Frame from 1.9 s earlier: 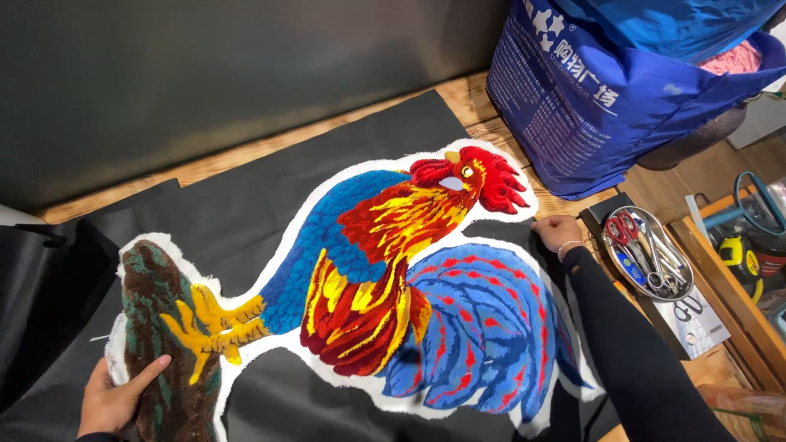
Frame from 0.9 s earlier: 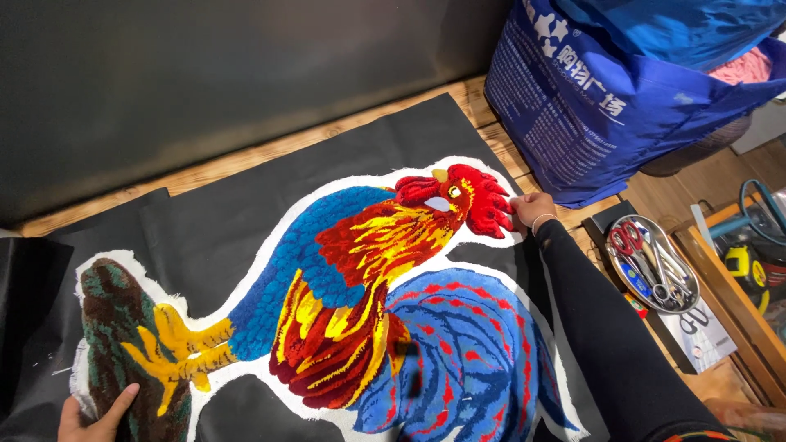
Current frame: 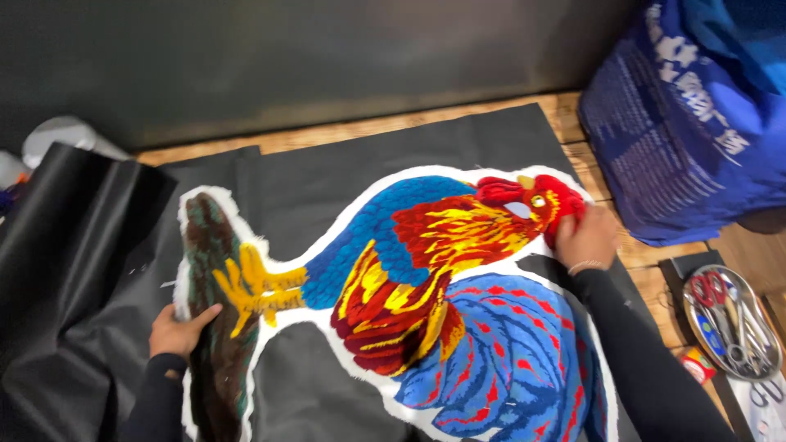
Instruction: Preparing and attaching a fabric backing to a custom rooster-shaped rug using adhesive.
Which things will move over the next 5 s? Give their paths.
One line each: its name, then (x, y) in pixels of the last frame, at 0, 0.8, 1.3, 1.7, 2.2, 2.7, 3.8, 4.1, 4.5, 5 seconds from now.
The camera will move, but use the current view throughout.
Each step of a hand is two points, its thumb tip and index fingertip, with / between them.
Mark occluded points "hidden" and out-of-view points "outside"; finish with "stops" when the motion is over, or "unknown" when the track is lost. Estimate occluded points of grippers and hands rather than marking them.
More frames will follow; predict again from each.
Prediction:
left hand: (218, 309)/(181, 308) (288, 320)/(261, 280) (403, 403)/(396, 340) outside/(424, 369) (337, 434)/(325, 367) outside/(254, 367) outside/(287, 371) outside/(275, 373) outside/(275, 378) outside/(256, 416)
right hand: (563, 218)/(581, 205) (450, 361)/(468, 315) (560, 423)/(589, 394) outside (424, 440)/(438, 400) outside/(392, 439) (596, 419)/(627, 397) outside/(657, 439) outside/(659, 440) (472, 382)/(486, 340)

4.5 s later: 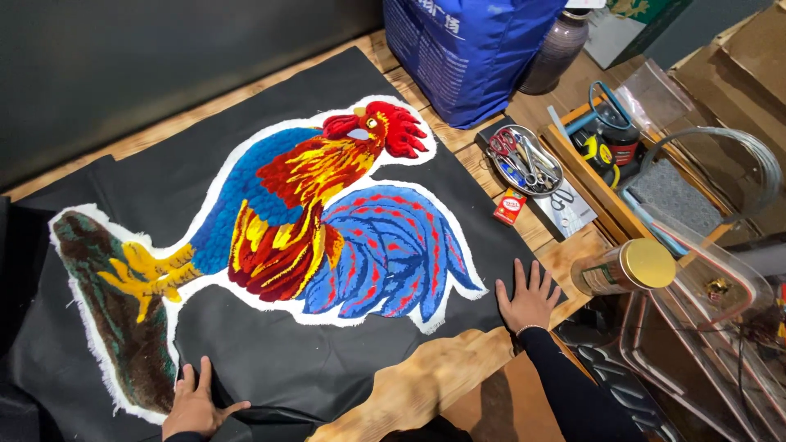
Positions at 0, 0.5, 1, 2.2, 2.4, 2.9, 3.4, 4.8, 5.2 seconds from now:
left hand: (249, 409)/(204, 357) (239, 415)/(182, 382) (256, 419)/(179, 411) (172, 411)/(111, 387) (172, 413)/(121, 389) (126, 329)/(88, 315) (50, 306)/(19, 304) (142, 275)/(86, 268) (135, 279)/(81, 271)
right hand: (498, 284)/(520, 260) (364, 275)/(363, 237) (298, 358)/(283, 318) (133, 356)/(132, 332) (109, 344)/(103, 297) (118, 310)/(106, 294) (88, 312)/(62, 275) (140, 216)/(131, 193) (221, 245)/(211, 216)

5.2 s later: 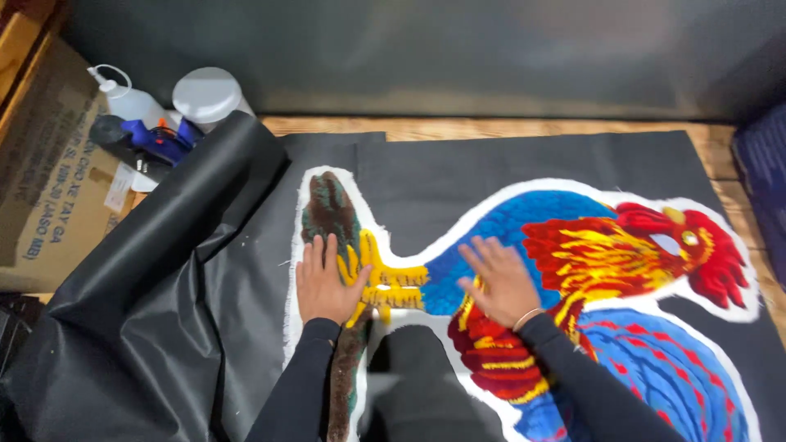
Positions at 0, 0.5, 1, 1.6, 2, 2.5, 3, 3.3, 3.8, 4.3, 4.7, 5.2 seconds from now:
left hand: (367, 268)/(329, 234) (360, 263)/(326, 231) (354, 265)/(332, 231) (383, 270)/(364, 234) (522, 333)/(495, 278) (518, 340)/(493, 284) (515, 345)/(494, 284) (515, 343)/(487, 286) (519, 343)/(489, 285) (519, 344)/(489, 287) (521, 344)/(494, 284) (513, 335)/(491, 277)
right hand: (461, 282)/(464, 246) (565, 334)/(585, 302) (634, 363)/(675, 342) (616, 372)/(660, 355) (619, 371)/(662, 352) (653, 280)/(687, 264) (629, 260)/(649, 227) (631, 258)/(650, 226) (629, 255)/(647, 223) (622, 242)/(647, 219) (582, 249)/(592, 215) (679, 329)/(703, 303)

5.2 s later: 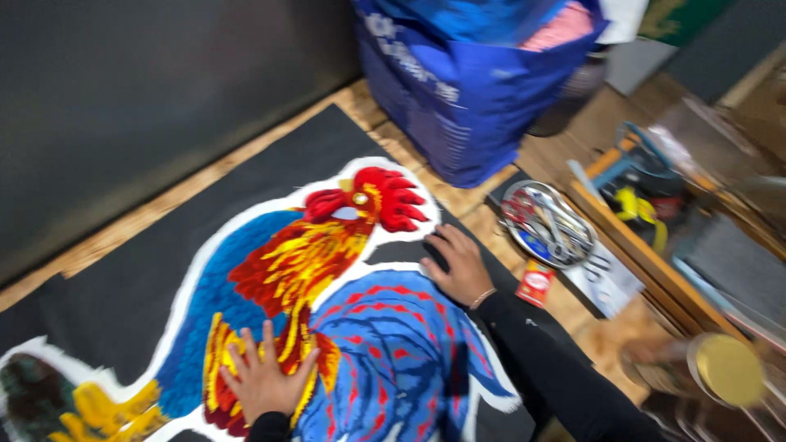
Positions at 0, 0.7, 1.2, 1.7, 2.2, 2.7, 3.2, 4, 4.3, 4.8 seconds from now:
small red box: (536, 284) (530, 304) (456, 383) (424, 385) (414, 381) (409, 377) (387, 380) (368, 387) (364, 384) (378, 361)
left hand: (316, 355)/(267, 320) (376, 353)/(343, 318) (465, 411)/(465, 352) (423, 394)/(428, 357) (413, 387)/(416, 351) (404, 389)/(409, 352) (398, 382)/(387, 347) (378, 391)/(371, 355) (371, 393)/(367, 356) (379, 394)/(381, 343)
right hand: (424, 266)/(429, 233) (512, 309)/(542, 295) (457, 401)/(464, 348) (442, 400)/(446, 387) (431, 399)/(427, 374) (418, 386)/(418, 366) (406, 392)/(407, 369) (388, 400)/(389, 375) (390, 388)/(387, 360) (405, 348)/(387, 326)

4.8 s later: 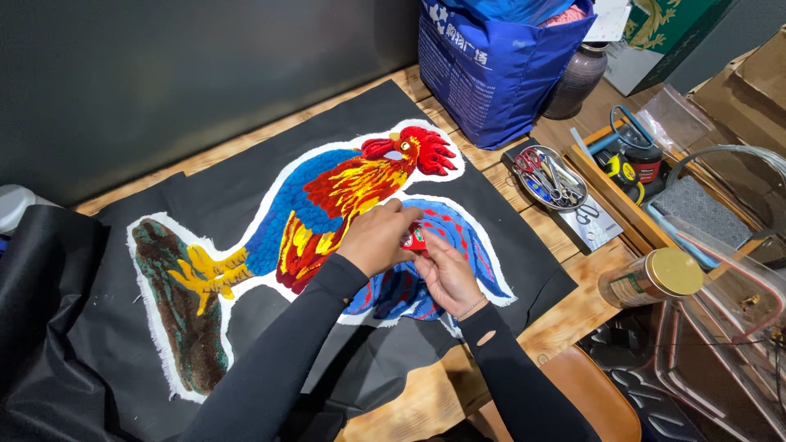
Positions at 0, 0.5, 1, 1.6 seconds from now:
left hand: (414, 256)/(419, 217) (404, 262)/(413, 215) (399, 270)/(407, 228) (404, 273)/(409, 234)
right hand: (431, 242)/(417, 228) (432, 240)/(420, 226) (423, 242)/(415, 234) (446, 252)/(444, 248)

